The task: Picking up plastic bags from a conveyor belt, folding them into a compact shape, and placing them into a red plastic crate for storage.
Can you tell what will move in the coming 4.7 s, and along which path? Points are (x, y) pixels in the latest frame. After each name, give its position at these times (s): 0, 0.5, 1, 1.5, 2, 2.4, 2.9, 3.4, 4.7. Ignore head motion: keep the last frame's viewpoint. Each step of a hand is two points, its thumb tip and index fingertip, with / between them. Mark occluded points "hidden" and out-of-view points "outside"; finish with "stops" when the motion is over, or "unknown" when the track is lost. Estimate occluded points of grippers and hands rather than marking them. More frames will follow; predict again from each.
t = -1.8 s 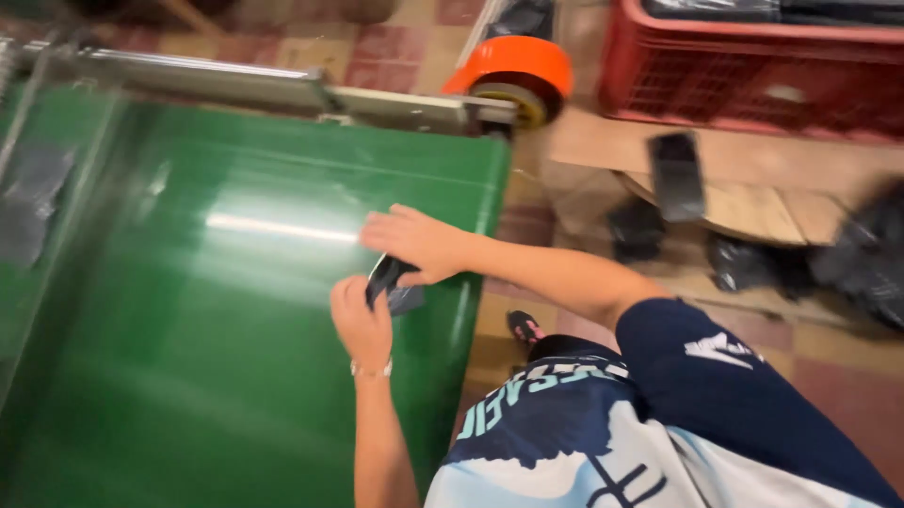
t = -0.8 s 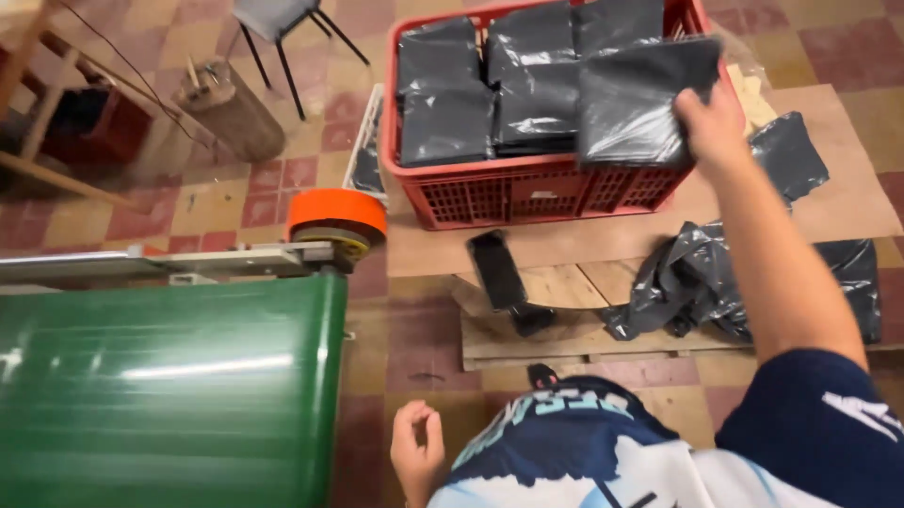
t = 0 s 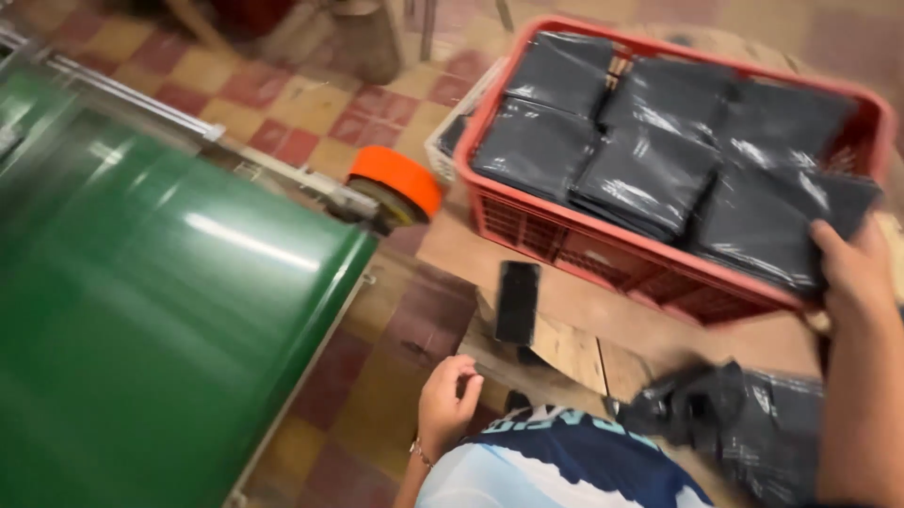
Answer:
stack of folded black plastic bags: (781, 229) (737, 205) (742, 200) hidden hidden hidden hidden hidden hidden
black plastic bag: hidden hidden hidden outside outside outside outside outside (140, 299)
left hand: (475, 376)/(476, 368) (469, 386)/(468, 375) (422, 416)/(421, 411) (285, 500)/(284, 491) outside (248, 458)/(209, 441) (252, 422)/(215, 411) (222, 411)/(209, 410) (88, 307)/(64, 313)
right hand: (815, 222)/(833, 193) (728, 222)/(756, 175) (728, 196)/(743, 184) (353, 331)/(344, 304) (86, 434)/(68, 426) (273, 303)/(289, 268) (284, 312)/(304, 285) (240, 294)/(239, 260) (181, 242)/(176, 219)

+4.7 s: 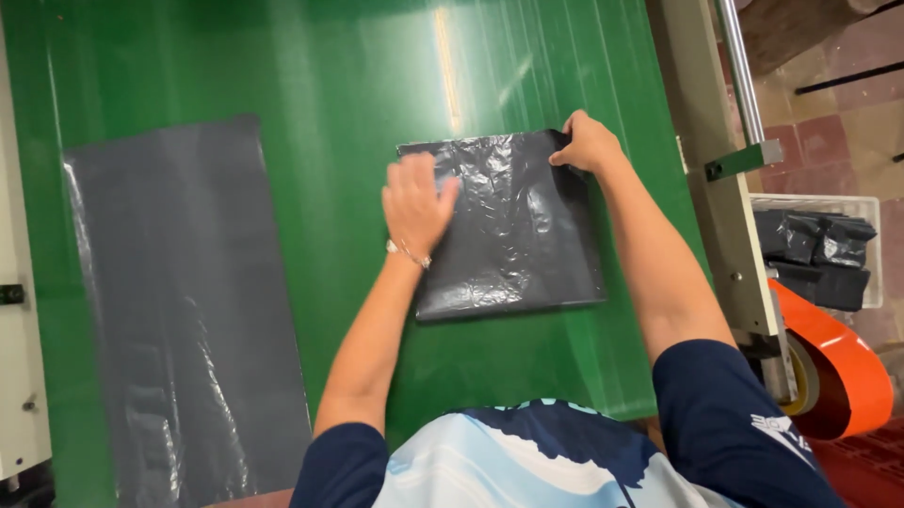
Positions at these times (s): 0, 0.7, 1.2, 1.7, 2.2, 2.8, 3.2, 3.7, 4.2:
black plastic bag: (504, 226) (506, 283) (504, 287) (551, 325) (481, 365) (559, 289) stops
black plastic bag: (191, 317) (191, 317) (191, 317) (191, 317) (191, 317) (191, 317) (167, 327) (241, 264) (289, 214)
left hand: (459, 182)/(436, 165) (386, 242)/(424, 244) (451, 328)/(443, 319) (533, 345)/(524, 344) (453, 359)/(436, 368) (403, 496)/(367, 432) outside (108, 373)/(108, 366) (119, 202)/(135, 211)
right hand: (551, 164)/(569, 135) (582, 292)/(573, 294) (571, 314)/(561, 292) (515, 384)/(498, 373) (514, 373)/(500, 370) (483, 437)/(480, 408) outside (259, 364)/(251, 351) (243, 156)/(249, 141)

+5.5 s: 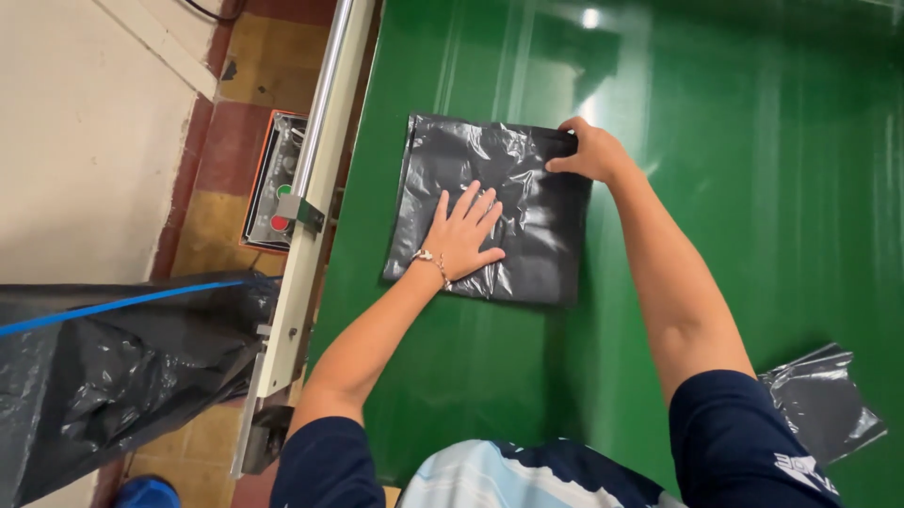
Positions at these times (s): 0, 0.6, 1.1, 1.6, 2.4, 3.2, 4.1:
black plastic bag: (823, 405) (823, 405) (823, 405) (823, 405) (823, 405) (813, 387) outside
black plastic bag: (490, 212) (487, 246) (487, 252) (511, 292) (592, 315) (774, 369) outside
left hand: (508, 252)/(498, 207) (385, 193)/(392, 192) (429, 287)/(424, 288) (482, 265)/(488, 300) (632, 353)/(618, 333) (833, 363)/(811, 340) outside
right hand: (548, 169)/(563, 134) (563, 285)/(555, 282) (488, 330)/(482, 286) (532, 355)/(526, 343) (643, 370)/(679, 356) (886, 444)/outside outside

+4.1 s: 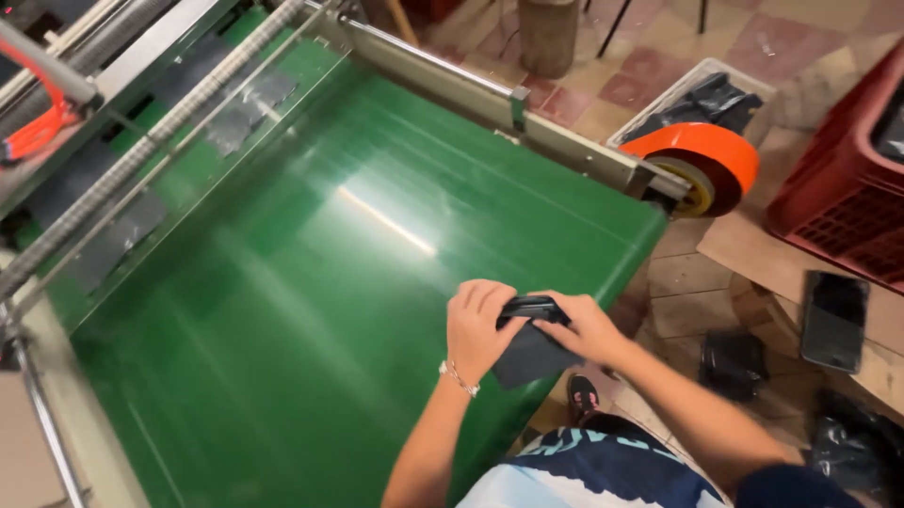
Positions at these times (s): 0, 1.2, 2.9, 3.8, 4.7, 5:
black plastic bag: (534, 340) outside hidden hidden hidden hidden
black plastic bag: (534, 346) outside hidden hidden hidden hidden
left hand: (526, 311)/(508, 285) (760, 347)/(763, 359) (680, 397)/(675, 395) (468, 482)/(470, 474) (501, 421)/(492, 411) (517, 408)/(488, 380)
right hand: (535, 321)/(525, 297) outside outside (487, 331)/(477, 319) (542, 278)/(546, 251) (540, 263)/(550, 233)

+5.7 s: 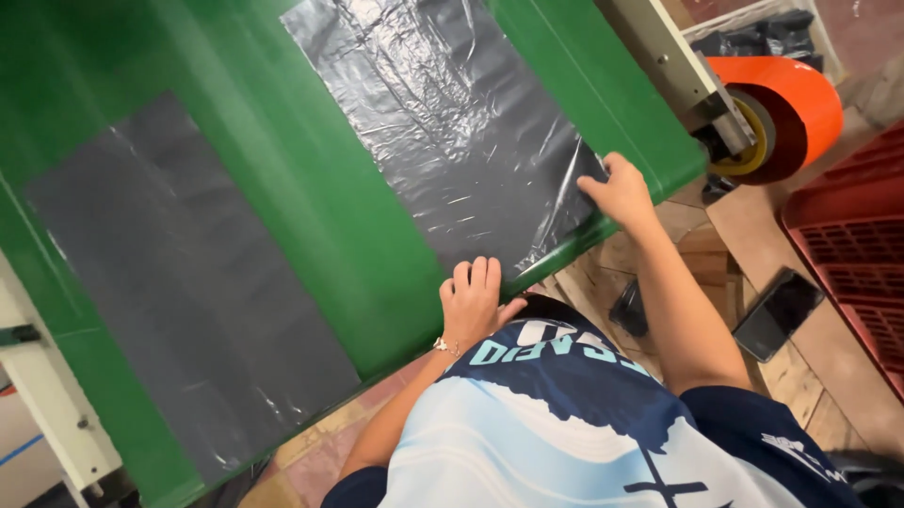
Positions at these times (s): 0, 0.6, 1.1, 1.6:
black plastic bag: (445, 127) (467, 157) (454, 162) (458, 163)
left hand: (523, 296)/(493, 262) (458, 299)/(461, 286) (361, 117)/(351, 121) (408, 115)/(384, 109)
right hand: (575, 184)/(596, 178) (642, 199)/(613, 187) (480, 52)/(497, 50) (467, 72)/(474, 51)

